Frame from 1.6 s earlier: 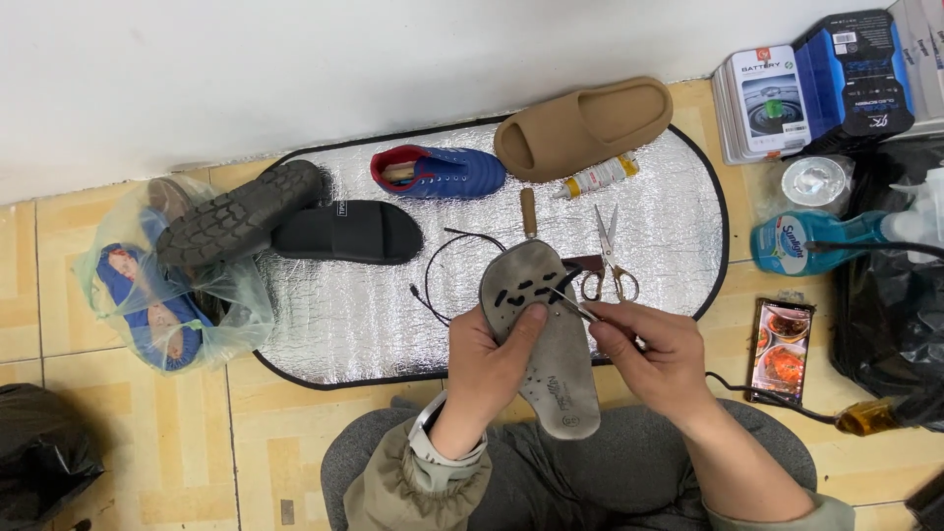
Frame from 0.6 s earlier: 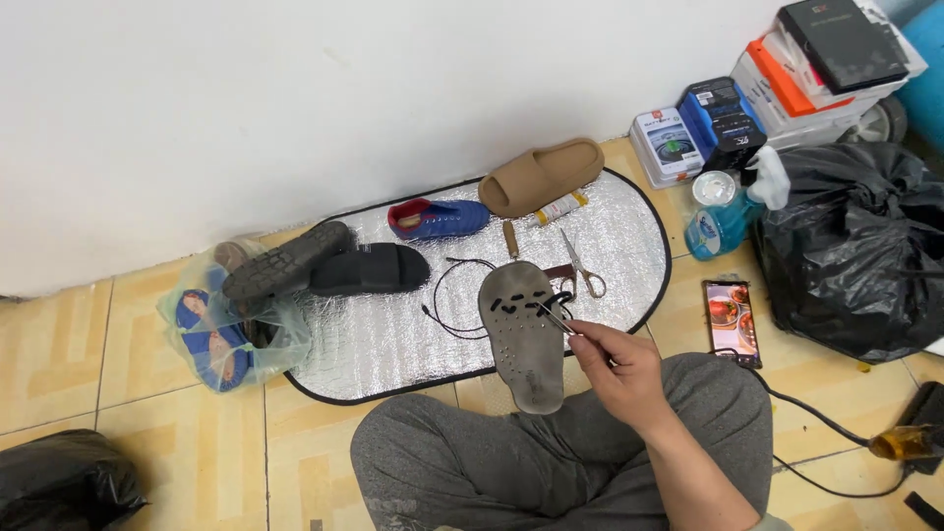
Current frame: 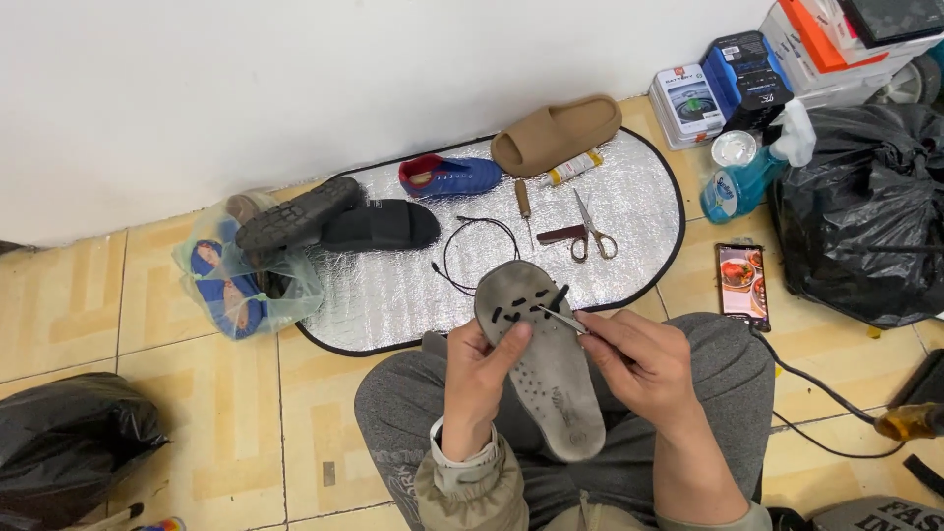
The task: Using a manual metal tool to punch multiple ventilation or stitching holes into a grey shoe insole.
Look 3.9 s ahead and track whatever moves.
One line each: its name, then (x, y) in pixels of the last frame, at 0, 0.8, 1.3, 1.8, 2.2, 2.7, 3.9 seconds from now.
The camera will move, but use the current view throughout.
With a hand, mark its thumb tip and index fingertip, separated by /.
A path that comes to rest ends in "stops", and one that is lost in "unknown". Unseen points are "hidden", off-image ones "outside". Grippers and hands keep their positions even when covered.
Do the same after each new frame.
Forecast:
grey insole threaded with black lace: (541, 358) (555, 340) (559, 335) (559, 337) (556, 337) (555, 340) (555, 347)
slim metal hand tool: (565, 320) (576, 323) (588, 324) (591, 329) (582, 327) (583, 332) (586, 337)
left hand: (526, 331)/(528, 337) (558, 325)/(561, 335) (561, 322)/(562, 336) (560, 326)/(559, 340) (555, 326)/(556, 342) (555, 327)/(553, 345) (554, 331)/(554, 350)
right hand: (584, 340)/(580, 315) (602, 327)/(592, 316) (606, 339)/(603, 321) (608, 341)/(600, 325) (603, 333)/(596, 328) (601, 340)/(600, 332) (603, 345)/(604, 333)

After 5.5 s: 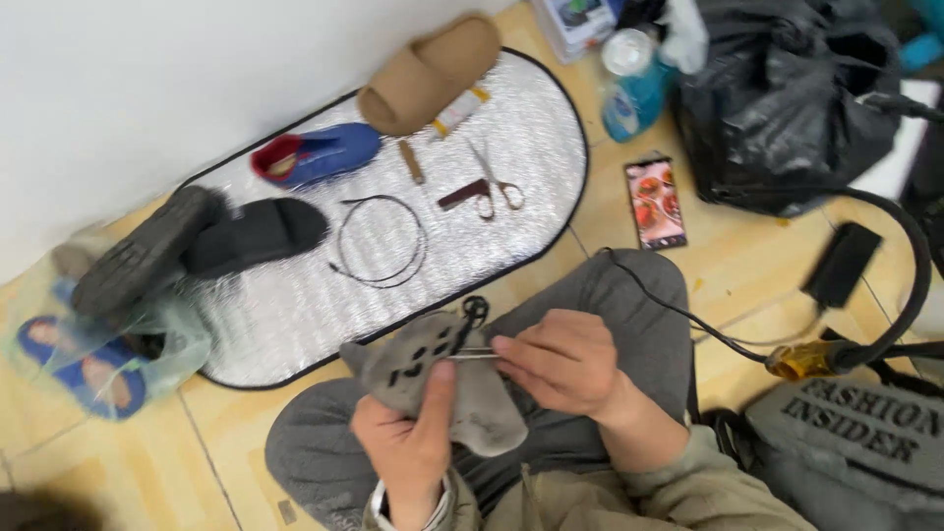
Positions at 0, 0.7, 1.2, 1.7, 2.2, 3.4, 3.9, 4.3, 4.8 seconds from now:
grey insole threaded with black lace: (440, 381) (401, 383) (399, 385) (398, 388) (432, 397) stops
slim metal hand tool: (475, 354) (474, 357) (490, 357) (470, 368) (456, 366) (477, 348) stops
left hand: (442, 372)/(443, 376) (409, 381)/(388, 354) unknown
right hand: (497, 356)/(498, 341) (499, 362)/(503, 346) (520, 354)/(506, 338) (496, 359)/(500, 348) (481, 365)/(474, 354) (494, 355)/(483, 346) stops

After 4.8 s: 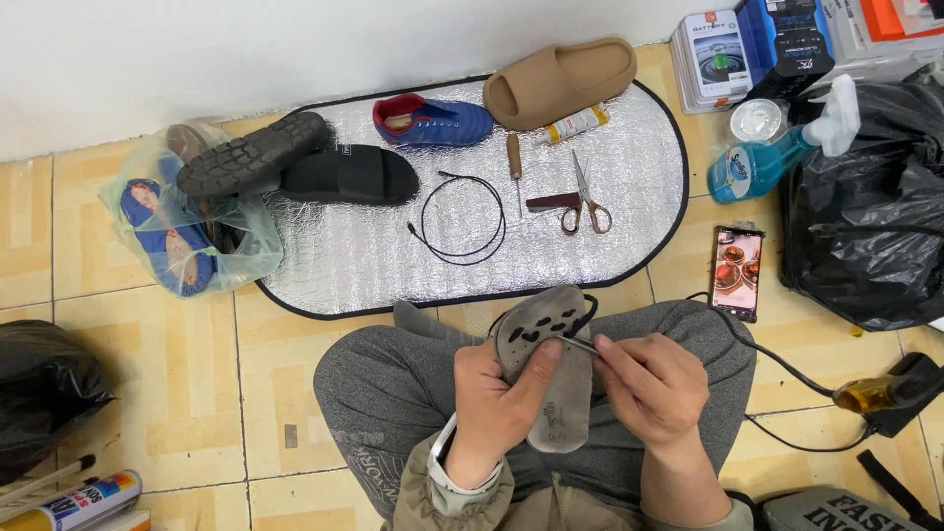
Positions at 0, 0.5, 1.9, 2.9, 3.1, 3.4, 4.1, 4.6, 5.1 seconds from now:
grey insole threaded with black lace: (552, 366) (553, 365) (552, 363) (528, 371) (526, 379) (546, 382) (565, 396) (568, 400) (561, 365)
slim metal hand tool: (581, 344) (582, 342) (582, 338) (643, 353) (608, 390) (602, 433) (642, 447) (642, 432) (620, 417)
left hand: (552, 348)/(547, 368) (552, 347)/(547, 365) (551, 344)/(547, 365) (534, 338)/(550, 336) (533, 356)/(548, 347) (533, 344)/(536, 336) (558, 363)/(554, 349) (545, 353)/(557, 343) (540, 343)/(545, 332)
right hand: (596, 352)/(599, 340) (596, 353)/(601, 337) (600, 349)/(603, 334) (587, 349)/(589, 340) (558, 369)/(559, 360) (577, 367)/(572, 366) (585, 381)/(596, 381) (590, 375)/(594, 358) (582, 353)/(570, 333)

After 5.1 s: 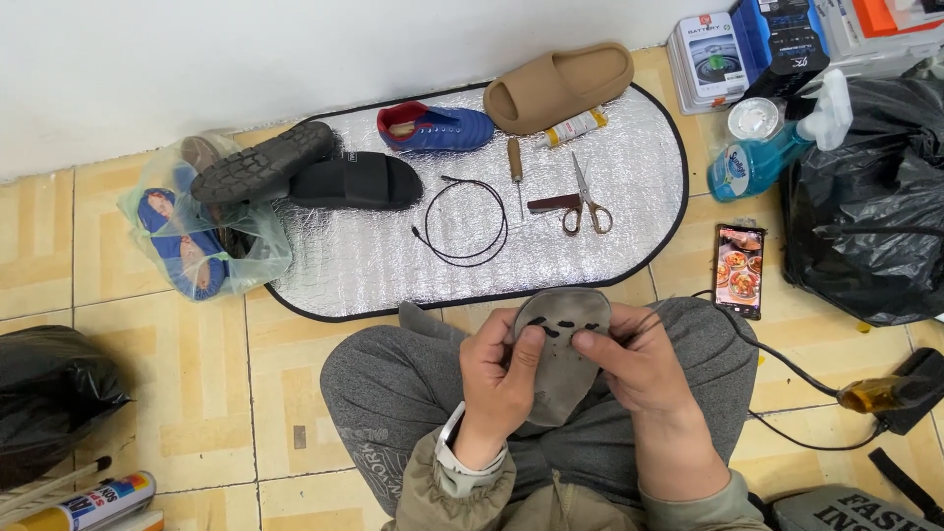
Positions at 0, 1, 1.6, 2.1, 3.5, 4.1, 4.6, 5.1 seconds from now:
grey insole threaded with black lace: (559, 354) (552, 334) (544, 347) (557, 346) (546, 346) (541, 366) (525, 357) (533, 361)
slim metal hand tool: (618, 404) (570, 374) hidden hidden hidden hidden hidden hidden
left hand: (538, 332)/(542, 323) (544, 325)/(545, 319) (532, 325)/(524, 304) (555, 332)/(559, 326) (550, 337)/(503, 271) (549, 345)/(521, 342) (544, 349)/(520, 336) (528, 351)/(535, 316)
right hand: (580, 343)/(568, 324) (571, 315)/(570, 312) (578, 339)/(573, 318) (577, 343)/(575, 347) (587, 326)/(567, 340) (565, 360)/(564, 353) (570, 370)/(563, 366) (563, 355)/(559, 354)

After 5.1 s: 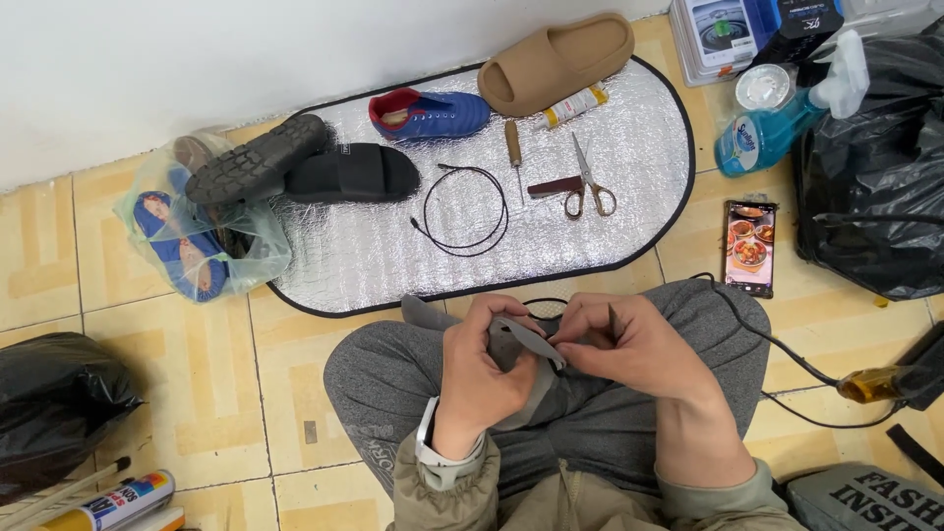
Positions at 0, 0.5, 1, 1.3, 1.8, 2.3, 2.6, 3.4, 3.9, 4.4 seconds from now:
grey insole threaded with black lace: (525, 358) (535, 373) (530, 344) (535, 345) (527, 331) (516, 322) (513, 310) (470, 244) stops
slim metal hand tool: hidden (609, 307) (603, 332) (599, 348) (581, 356) (615, 353) (632, 300) (736, 279) (773, 272) (885, 321)
left hand: (519, 348)/(524, 314) (527, 350)/(544, 333) (518, 324)/(523, 310) (528, 320)/(522, 300) (522, 300)/(514, 288) (517, 298)/(507, 285) (505, 278)/(498, 259) (466, 230)/(447, 210) stops
right hand: (557, 351)/(553, 350) (563, 341)/(569, 346) (580, 304)/(574, 291) (550, 315)/(562, 293) (569, 303)/(575, 310) (575, 311)/(573, 325) (593, 301)/(607, 276) (917, 408)/(890, 424) (769, 279)/(765, 281) (871, 325)/(840, 319)

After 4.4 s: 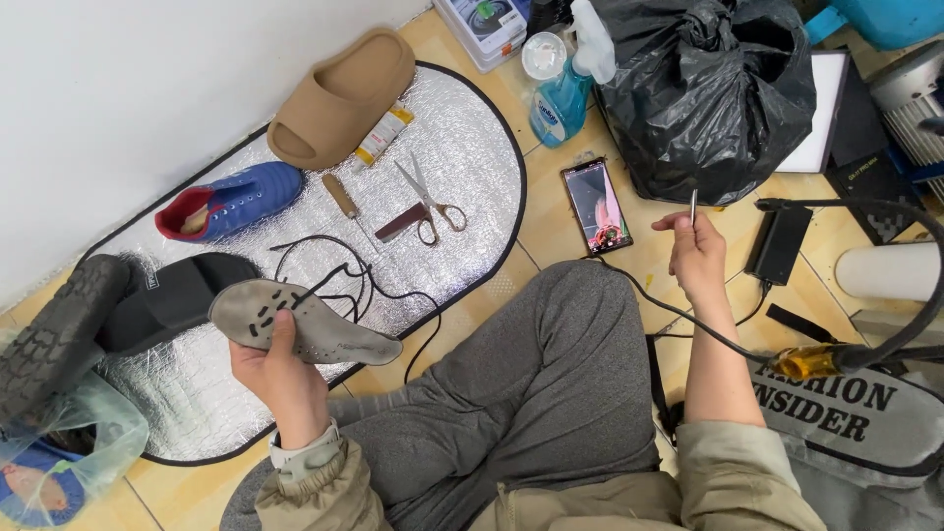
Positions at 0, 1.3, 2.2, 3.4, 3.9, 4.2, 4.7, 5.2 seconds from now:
grey insole threaded with black lace: (299, 323) (333, 321) (317, 312) stops
slim metal hand tool: (693, 209) (319, 305) (333, 292) (336, 283) (339, 283) stops
left hand: (281, 311)/(255, 305) (310, 321)/(296, 306) (307, 306)/(303, 303) (310, 310)/(298, 303) (314, 309)/(301, 302) stops
right hand: (685, 218)/(663, 222) (337, 305)/(327, 300) (347, 295)/(341, 285) (363, 288)/(353, 271) (364, 289)/(357, 273) (364, 295)/(364, 291) (364, 298)/(365, 292) (365, 302)/(362, 299)

